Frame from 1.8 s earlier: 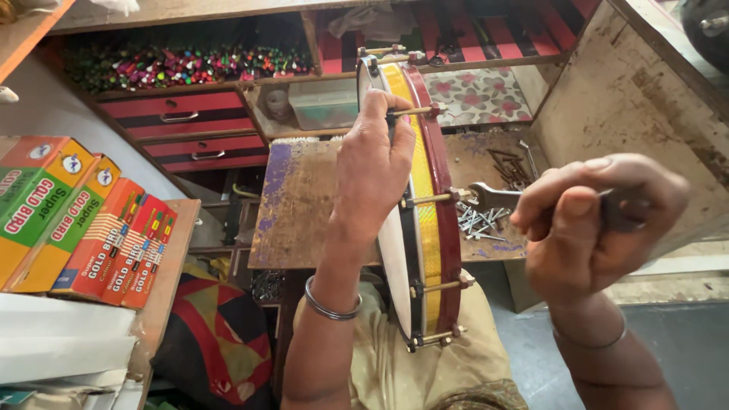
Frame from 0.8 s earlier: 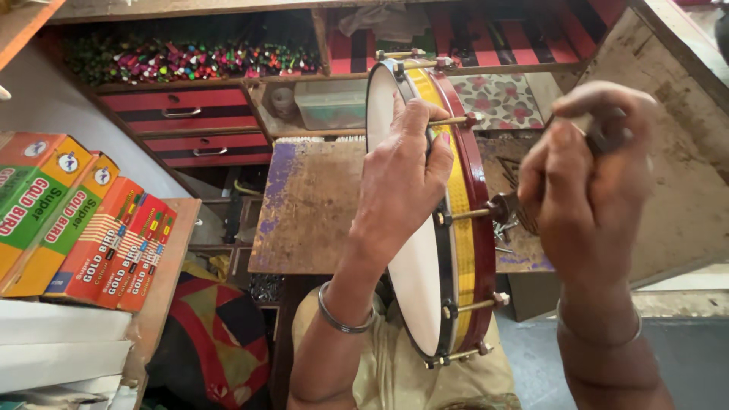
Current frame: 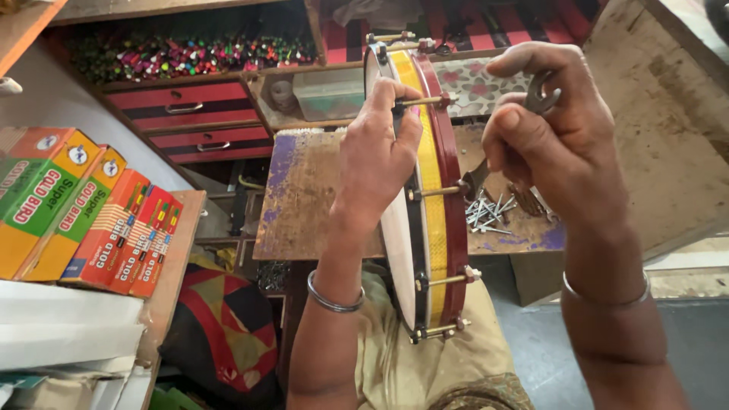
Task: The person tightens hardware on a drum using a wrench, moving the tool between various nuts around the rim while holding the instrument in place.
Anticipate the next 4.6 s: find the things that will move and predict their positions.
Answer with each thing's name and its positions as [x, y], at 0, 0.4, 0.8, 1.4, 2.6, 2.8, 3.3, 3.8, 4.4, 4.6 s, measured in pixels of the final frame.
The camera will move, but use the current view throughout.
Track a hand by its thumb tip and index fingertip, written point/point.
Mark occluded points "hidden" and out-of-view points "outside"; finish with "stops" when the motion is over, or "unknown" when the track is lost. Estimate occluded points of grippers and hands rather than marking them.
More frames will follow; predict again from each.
red and yellow drum: [419, 196] [417, 192] [417, 192] [413, 178] [402, 187] [393, 179] [352, 170] [352, 167] [357, 180] [354, 182]
steel open-ended wrench: [509, 142] [526, 168] [535, 208] [481, 210] [551, 189] [568, 184] [448, 312] hidden hidden hidden
left hand: [411, 111]/[408, 94] [412, 107]/[409, 93] [412, 105]/[408, 91] [408, 99]/[408, 81] [405, 121]/[393, 117] [396, 113]/[380, 115] [345, 120]/[330, 114] [338, 125]/[321, 115] [336, 131]/[316, 117] [335, 132]/[316, 116]
right hand: [502, 102]/[503, 72] [545, 121]/[556, 91] [578, 223]/[607, 198] [457, 226]/[464, 234] [480, 139]/[478, 109] [575, 169]/[548, 148] [432, 270]/[427, 280] [374, 305]/[372, 306] [387, 325]/[387, 317] [387, 324]/[387, 315]

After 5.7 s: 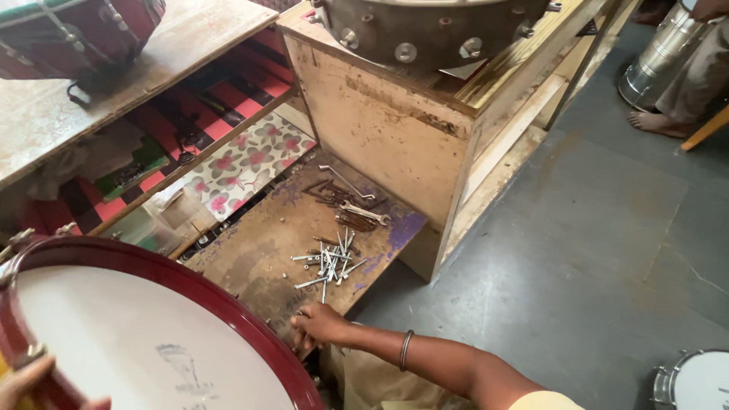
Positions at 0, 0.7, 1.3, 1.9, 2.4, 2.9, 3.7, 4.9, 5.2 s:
red and yellow drum: [142, 347] [166, 374] [227, 338] [192, 357] [196, 356] [216, 355] [209, 356] [195, 387] [202, 376]
steel open-ended wrench: [305, 325] [333, 318] [384, 334] [352, 396] [344, 397] [297, 345] outside [331, 405] outside
left hand: [105, 362]/[62, 354] [98, 302]/[60, 296] [177, 243]/[134, 241] [147, 269]/[109, 264] [147, 278]/[129, 267] [168, 264]/[154, 251] [166, 267]/[149, 254] [147, 292]/[133, 276] [152, 286]/[139, 272]
right hand: [295, 319]/[298, 327] [322, 323]/[328, 324] [397, 300]/[399, 273] [369, 409]/outside outside [269, 306]/[258, 289] outside outside outside/[431, 405]

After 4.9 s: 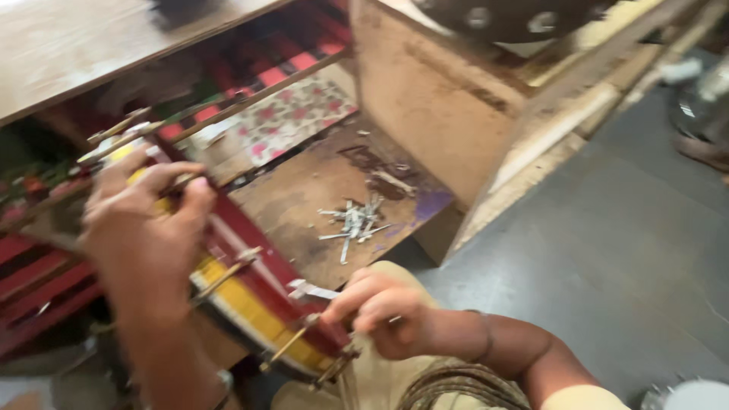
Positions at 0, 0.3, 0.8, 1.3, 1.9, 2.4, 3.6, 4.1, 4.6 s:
red and yellow drum: [228, 273] [233, 267] [224, 252] [227, 236] [230, 256] [221, 279] [249, 263] [253, 259] [237, 264]
steel open-ended wrench: [345, 302] [386, 316] [328, 324] [280, 276] [318, 337] [378, 339] [333, 282] [382, 336] [356, 328]
left hand: [200, 183]/[191, 167] [205, 180]/[195, 166] [206, 178]/[196, 157] [229, 182]/[225, 164] [222, 183]/[217, 169] [208, 194]/[201, 179] [234, 179]/[221, 161] [239, 174]/[228, 162] [225, 182]/[217, 167]
right hand: [360, 319]/[364, 318] [425, 334]/[433, 308] [328, 359]/[321, 352] [263, 289]/[245, 260] [298, 342]/[283, 311] [408, 357]/[409, 330] [323, 257]/[309, 236] [405, 355]/[404, 322] [358, 342]/[363, 359]

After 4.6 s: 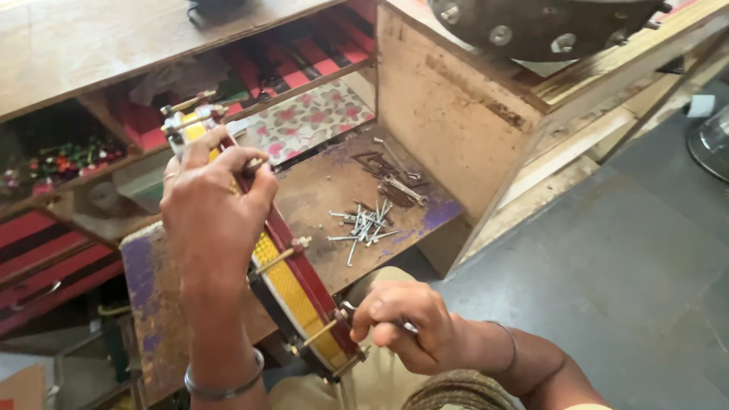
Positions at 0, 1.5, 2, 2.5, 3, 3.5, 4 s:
red and yellow drum: [268, 251] [282, 250] [276, 251] [285, 249] stops
steel open-ended wrench: [379, 320] [392, 348] [379, 348] [351, 259] [409, 336] [389, 347] [383, 259]
left hand: [264, 172]/[258, 157] [281, 169]/[273, 153] [274, 170]/[269, 154] [290, 172]/[283, 158] [295, 168]/[286, 152] [298, 167]/[288, 153] [293, 165]/[281, 151]
right hand: [380, 333]/[384, 350] [410, 367]/[421, 377] [373, 387]/[372, 372] [337, 245]/[331, 242] [436, 358]/[447, 332] [399, 357]/[403, 368] [384, 221]/[372, 203]

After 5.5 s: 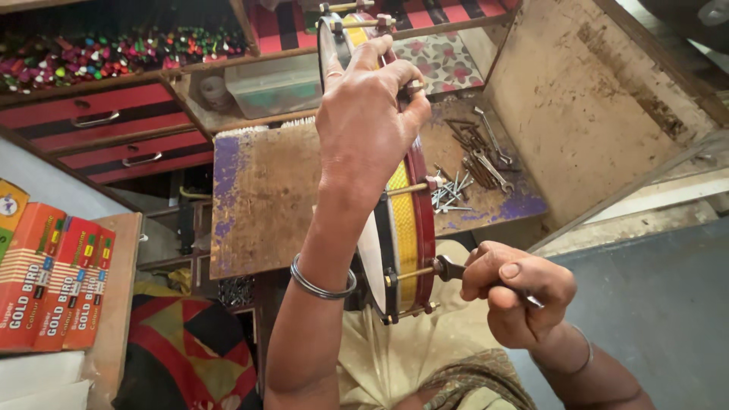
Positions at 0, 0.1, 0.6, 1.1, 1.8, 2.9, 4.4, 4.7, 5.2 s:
red and yellow drum: [387, 173] [388, 175] [387, 179] [378, 183] [372, 178] [355, 165] [385, 175] [385, 168] [369, 189]
steel open-ended wrench: [487, 282] [493, 275] [494, 245] [479, 263] [475, 271] [450, 265] hidden hidden [417, 314]
left hand: [422, 100]/[416, 80] [420, 99]/[413, 81] [408, 91]/[400, 77] [398, 99]/[395, 90] [387, 102]/[387, 87] [378, 105]/[373, 87] [357, 149]/[355, 118] [365, 143]/[363, 115] [374, 140]/[378, 121]
right hand: [498, 301]/[503, 269] [513, 298]/[515, 259] [517, 238]/[517, 214] [484, 259]/[484, 233] [472, 264]/[474, 240] [456, 278]/[459, 247] [392, 325]/[382, 321] [407, 324]/[407, 319] [397, 315]/[397, 297]

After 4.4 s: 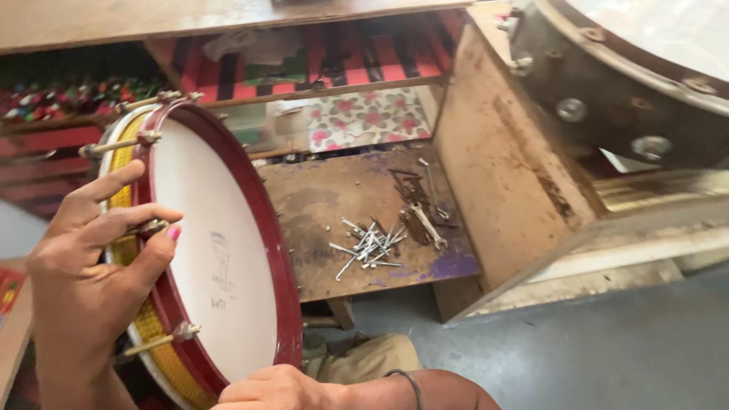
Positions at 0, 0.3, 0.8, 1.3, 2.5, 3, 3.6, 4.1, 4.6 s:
red and yellow drum: [205, 262] [198, 258] [186, 277] [175, 280] [188, 283] [204, 272] [195, 286] [210, 285] [218, 271]
steel open-ended wrench: hidden hidden outside [251, 345] outside outside outside outside outside
left hand: [168, 235]/[165, 202] [171, 231]/[169, 200] [194, 224]/[197, 204] [199, 222]/[198, 208] [214, 230]/[214, 213] [226, 210]/[225, 195] [224, 214]/[224, 196] [239, 216]/[240, 194] [249, 205]/[250, 189]
right hand: outside outside outside [248, 315]/[249, 290] outside outside outside outside outside

